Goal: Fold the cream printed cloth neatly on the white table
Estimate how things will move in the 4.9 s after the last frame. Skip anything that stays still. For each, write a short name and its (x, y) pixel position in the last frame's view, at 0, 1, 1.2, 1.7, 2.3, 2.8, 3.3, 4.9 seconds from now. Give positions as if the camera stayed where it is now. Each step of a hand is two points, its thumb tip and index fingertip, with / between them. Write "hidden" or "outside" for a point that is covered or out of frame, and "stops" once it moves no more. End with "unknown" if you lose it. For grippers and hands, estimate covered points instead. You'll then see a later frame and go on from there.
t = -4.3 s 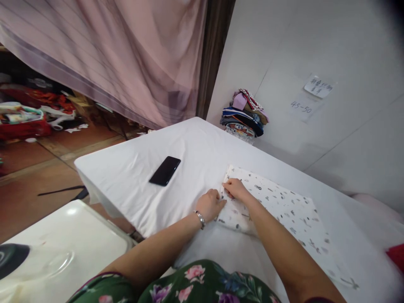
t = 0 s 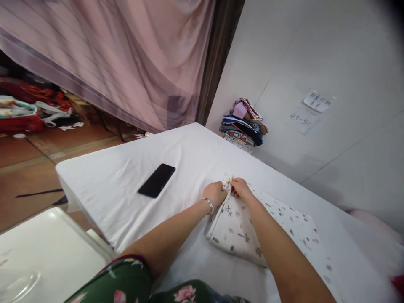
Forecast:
cream printed cloth: (279, 227) (278, 227) (280, 227) (281, 230) (279, 239) (278, 239) (277, 236) (259, 224)
left hand: (221, 192)/(221, 193) (224, 187)/(223, 188) (223, 188)/(223, 188) (223, 198)/(222, 200) (213, 230)/(215, 232) (212, 230)/(216, 227) (206, 228)/(212, 228) (222, 229)/(213, 224)
right hand: (230, 186)/(230, 186) (227, 182)/(227, 186) (229, 184)/(227, 185) (228, 195)/(226, 191) (223, 240)/(220, 225) (220, 245)/(219, 225) (219, 250)/(219, 226) outside/(332, 297)

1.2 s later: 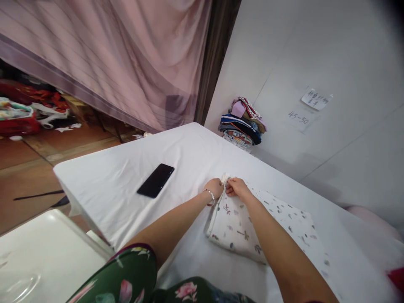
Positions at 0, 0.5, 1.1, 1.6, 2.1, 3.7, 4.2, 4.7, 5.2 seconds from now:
cream printed cloth: (278, 224) (279, 227) (277, 236) (276, 235) (275, 233) (257, 222) (257, 221) (258, 226) (257, 227)
left hand: (222, 187)/(222, 187) (222, 197)/(222, 199) (213, 228)/(214, 230) (211, 228)/(215, 225) (205, 226)/(211, 226) (221, 227)/(212, 222) (217, 220)/(211, 213) (219, 217)/(217, 204) (231, 214)/(229, 196)
right hand: (228, 183)/(226, 184) (227, 193)/(225, 190) (222, 238)/(219, 223) (219, 243)/(218, 223) (219, 248)/(218, 224) outside/(329, 291) (325, 274)/(330, 284) (329, 280)/(334, 283) (299, 228)/(303, 222)

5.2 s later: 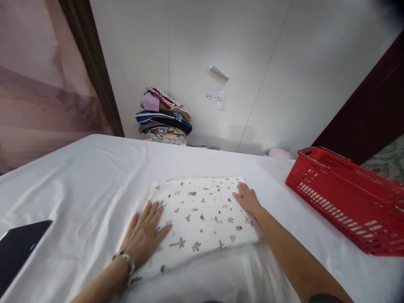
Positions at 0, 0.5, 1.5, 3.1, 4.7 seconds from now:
cream printed cloth: (202, 217) (199, 216) (200, 216) (214, 218) (213, 220)
left hand: (167, 227)/(162, 208) (175, 199)/(168, 188) (176, 198)/(168, 187) (138, 292)/(132, 299) (122, 282)/(113, 297)
right hand: (235, 193)/(238, 185) (239, 178)/(241, 180) (225, 188)/(226, 180) (264, 217)/(269, 215) (264, 220)/(269, 221)

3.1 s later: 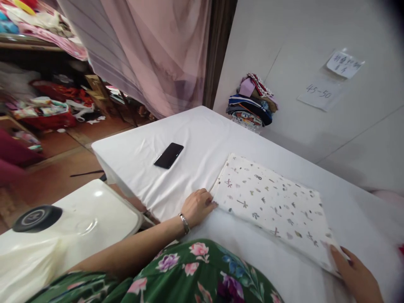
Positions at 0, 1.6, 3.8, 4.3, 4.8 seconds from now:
cream printed cloth: (273, 204) (272, 204) (268, 202) (268, 201) (260, 198)
left hand: (215, 205)/(211, 206) (210, 193)/(205, 197) (227, 165)/(223, 167) (238, 165)/(236, 155) (242, 170)/(238, 159)

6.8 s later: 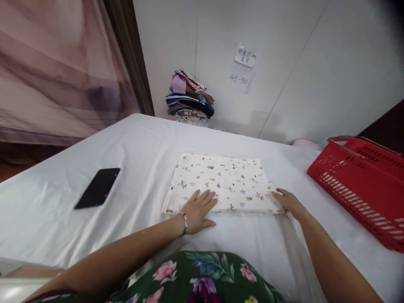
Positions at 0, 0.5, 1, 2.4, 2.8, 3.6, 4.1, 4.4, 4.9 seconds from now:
cream printed cloth: (222, 183) (224, 184) (227, 186) (195, 180) (196, 182) (197, 184) (199, 186) (207, 181) (227, 109)
left hand: (217, 225)/(219, 201) (208, 201)/(205, 185) (199, 181)/(197, 175) (180, 176)/(181, 172) (176, 179)/(171, 172) (177, 179)/(172, 176) (178, 180)/(171, 173) (179, 178)/(175, 173) (174, 174)/(173, 172)
right hand: (273, 192)/(276, 190) (272, 193)/(273, 197) (272, 188)/(268, 192) (188, 202)/(183, 192) (186, 209)/(180, 199) (211, 187)/(212, 177) (217, 172)/(222, 171) (218, 164)/(218, 162) (227, 135)/(218, 120)

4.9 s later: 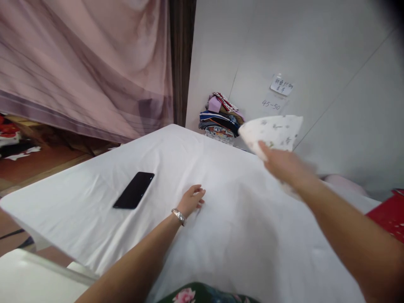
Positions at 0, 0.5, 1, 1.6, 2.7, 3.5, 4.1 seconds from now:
cream printed cloth: (273, 136) (240, 203) (236, 205) (239, 206) (237, 209) stops
left hand: (205, 190)/(202, 187) (206, 183)/(203, 175) (206, 183)/(204, 184) (235, 179)/(236, 175) (238, 176)/(239, 176) (241, 175)/(240, 178) (220, 174)/(214, 178)
right hand: (268, 162)/(260, 145) (232, 229)/(224, 210) (261, 225)/(257, 214) (272, 199)/(273, 199) (272, 196)/(271, 198) (271, 198)/(267, 196) (269, 201)/(267, 200)

